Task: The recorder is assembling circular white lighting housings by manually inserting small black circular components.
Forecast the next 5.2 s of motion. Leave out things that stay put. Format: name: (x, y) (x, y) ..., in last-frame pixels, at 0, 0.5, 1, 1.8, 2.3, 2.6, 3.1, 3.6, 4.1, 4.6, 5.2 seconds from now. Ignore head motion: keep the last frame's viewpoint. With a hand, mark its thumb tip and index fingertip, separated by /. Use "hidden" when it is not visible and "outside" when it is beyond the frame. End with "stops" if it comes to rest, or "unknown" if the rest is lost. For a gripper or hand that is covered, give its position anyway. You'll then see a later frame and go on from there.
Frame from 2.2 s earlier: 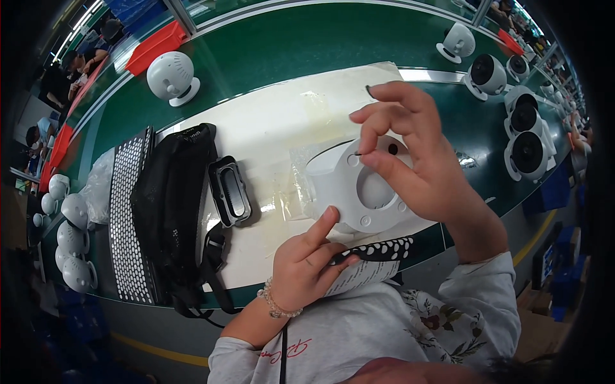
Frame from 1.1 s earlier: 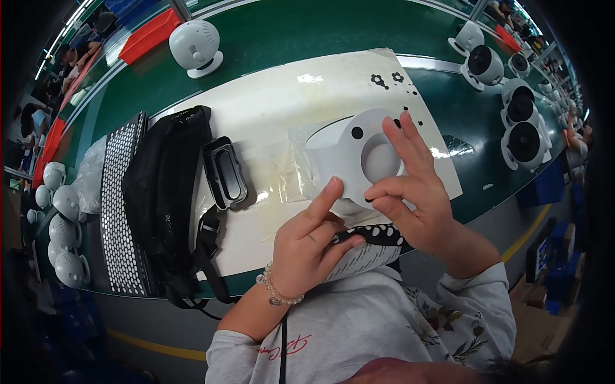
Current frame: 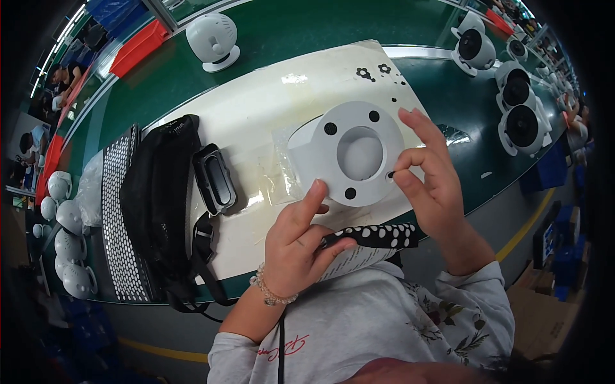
white round housing with ring base: (346, 154) (346, 154) (336, 3) (438, 8) stops
white round housing with ring base: (212, 40) (212, 40) (212, 40) (258, 48) (342, 154) stops
black sheet of adhesive dots: (370, 238) (372, 234) (335, 241) (326, 244) (332, 242) (333, 251) (342, 245) (332, 252) (334, 256) (340, 254) (334, 246)
left hand: (351, 245)/(326, 236) (349, 240)/(327, 232) (310, 249)/(284, 242) (307, 258)/(292, 237) (315, 263)/(297, 229) (331, 271)/(313, 238) (328, 262)/(309, 252) (343, 268)/(317, 258) (350, 275)/(318, 260) (329, 259)/(332, 252) (318, 235)/(318, 258)
right hand: (398, 175)/(401, 171) (401, 177)/(404, 147) (340, 30)/(336, 23) (268, 33)/(269, 21) (376, 126)/(367, 96) (350, 273)/(342, 240) (357, 259)/(357, 230) (367, 248)/(370, 246) (356, 256)/(370, 250) (345, 253)/(367, 257) (346, 248)/(372, 283)

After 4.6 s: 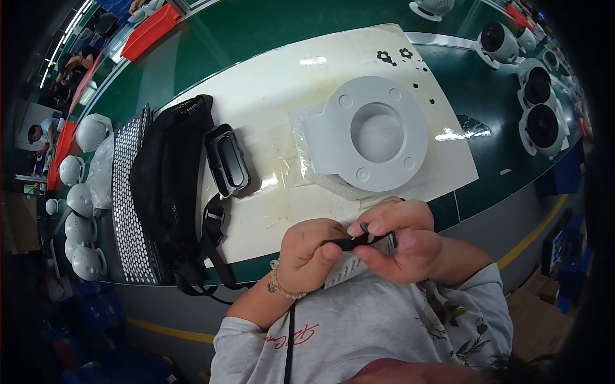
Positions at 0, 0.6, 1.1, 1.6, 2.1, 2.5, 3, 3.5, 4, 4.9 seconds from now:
black sheet of adhesive dots: (354, 244) (348, 235) (353, 236) (357, 236) (387, 223) (387, 220) (388, 223) (387, 227) (376, 226) (380, 308)
small black round pad: hidden hidden hidden hidden (409, 102) (395, 99) stops
small black round pad: hidden hidden hidden hidden (426, 56) (387, 62) (349, 105) (344, 104) stops
small black round pad: hidden hidden hidden hidden (465, 18) (409, 23) (339, 42) (384, 161) (362, 180) (360, 177)
left hand: (342, 249)/(345, 241) (332, 222)/(331, 246) (343, 234)/(338, 249) (354, 243)/(338, 251) (361, 242)/(345, 231) (363, 232)/(350, 223) (362, 232)/(350, 227) (362, 233)/(355, 224) (362, 228)/(351, 220) (343, 359)/(359, 301)
right hand: (359, 243)/(383, 250) (361, 238)/(386, 278) (359, 237)/(394, 230) (371, 238)/(417, 211) (421, 111)/(465, 23) (410, 110)/(426, 24) (370, 107)/(351, 57) (397, 163)/(400, 151) (383, 185)/(379, 172) (393, 253)/(406, 265)

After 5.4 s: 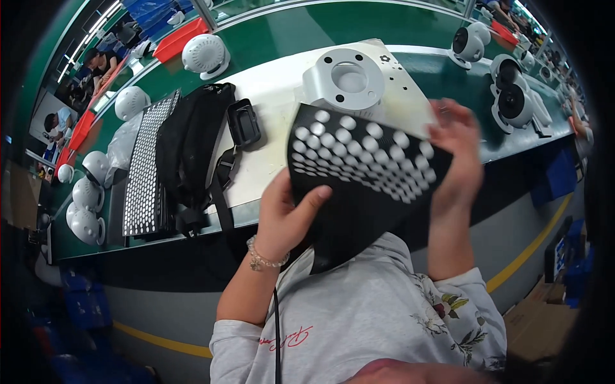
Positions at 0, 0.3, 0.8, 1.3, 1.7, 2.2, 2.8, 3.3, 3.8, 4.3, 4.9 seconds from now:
white round housing with ring base: (343, 83) (343, 83) (343, 83) (343, 83) (343, 83) (343, 83) (343, 83) (368, 66) (369, 15) (393, 17) (393, 17)
white round housing with ring base: (205, 56) (205, 56) (205, 56) (205, 56) (205, 56) (205, 56) (205, 56) (205, 56) (205, 56) (306, 12) (343, 78)
black sheet of adhesive dots: (363, 182) (356, 178) (339, 199) (347, 207) (348, 183) (347, 173) (368, 164) (343, 160) (328, 158) (335, 164) (340, 169)
left hand: (335, 192)/(327, 171) (326, 179)/(317, 163) (315, 204)/(300, 174) (323, 202)/(301, 173) (329, 181)/(317, 173) (317, 180)/(313, 166) (342, 171)/(348, 155) (314, 169)/(309, 153) (301, 169)/(293, 151) (311, 176)/(306, 155) (314, 180)/(309, 164)
right hand: (465, 133)/(456, 113) (402, 244)/(413, 228) (372, 196)/(372, 165) (367, 189)/(370, 176) (382, 167)/(393, 156) (395, 141)/(397, 134) (391, 122)/(389, 103) (402, 50)/(386, 53) (354, 45)/(355, 44) (316, 24)/(320, 14) (379, 78)/(379, 64)

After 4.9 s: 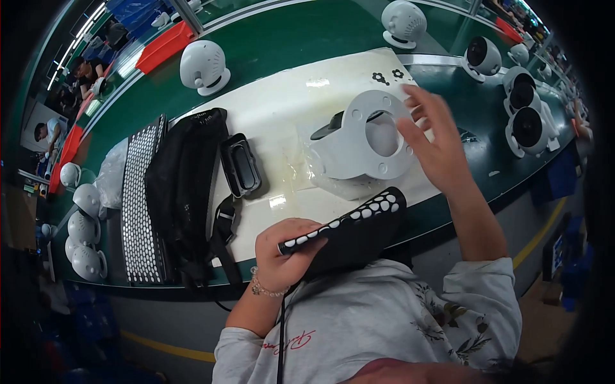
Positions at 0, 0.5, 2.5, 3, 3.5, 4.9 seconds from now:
black sheet of adhesive dots: (350, 233) (356, 235) (381, 219) (377, 225) (380, 222) (371, 218)
left hand: (321, 242)/(317, 231) (327, 240)/(318, 231) (351, 235)/(359, 217) (348, 233)/(358, 215) (352, 228)/(357, 214) (340, 228)/(343, 213)
right hand: (400, 127)/(398, 103) (391, 232)/(403, 234) (370, 124)/(360, 86) (388, 180)/(395, 173) (389, 180)/(392, 176) (402, 140)/(391, 130)

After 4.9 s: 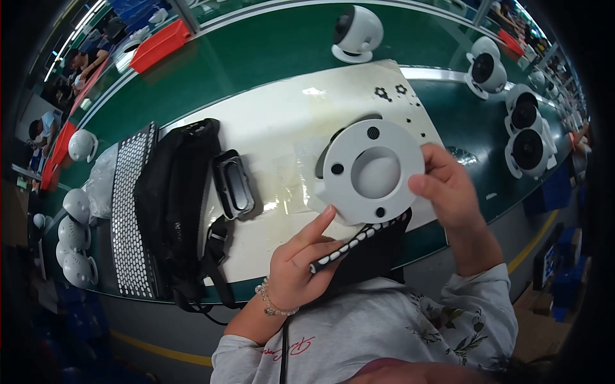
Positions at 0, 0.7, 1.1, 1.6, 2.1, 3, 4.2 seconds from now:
white round housing with ring base: (370, 173) (260, 30) stops
white round housing with ring base: (357, 34) (357, 34) (385, 29) (369, 171) (364, 177) stops
black sheet of adhesive dots: (368, 248) (352, 252) (355, 253) (352, 256) (352, 265) (350, 260) (364, 259)
left hand: (336, 255)/(340, 242) (328, 266)/(322, 251) (330, 261)/(324, 248) (323, 261)/(316, 257) (336, 267)/(322, 245) (326, 264)/(322, 258) (345, 263)/(339, 252)
right hand: (407, 172)/(396, 158) (303, 75)/(316, 64) (385, 43)/(389, 39) (403, 146)/(391, 131) (375, 256)/(397, 227) (379, 253)/(403, 262) (389, 243)/(409, 253)

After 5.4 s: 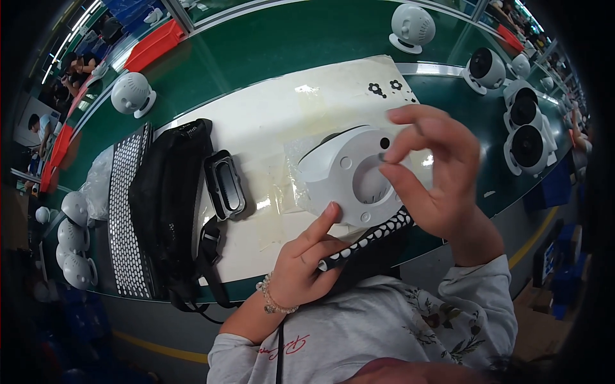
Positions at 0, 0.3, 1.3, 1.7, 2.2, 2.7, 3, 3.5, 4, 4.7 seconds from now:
black sheet of adhesive dots: (371, 250) (369, 250) (371, 245) (369, 248) (361, 253) (363, 252) (361, 253) (361, 255) (360, 255) (365, 246)
small black round pad: (381, 157) (349, 166) (345, 161) stops
left hand: (333, 261)/(345, 243) (334, 262)/(345, 242) (337, 258)/(346, 241) (338, 253)/(345, 240) (342, 251)/(344, 239) (338, 250)/(346, 236) (334, 252)/(346, 237) (338, 251)/(342, 242) (333, 258)/(346, 240) (336, 248)/(339, 239)
right hand: (389, 165)/(407, 114) (365, 166)/(360, 106) (387, 142)/(382, 87) (412, 159)/(418, 126) (368, 218)/(371, 212) (374, 248)/(379, 212) (377, 224)/(377, 212) (373, 223)/(382, 221) (380, 221)/(383, 213) (402, 209)/(408, 205)

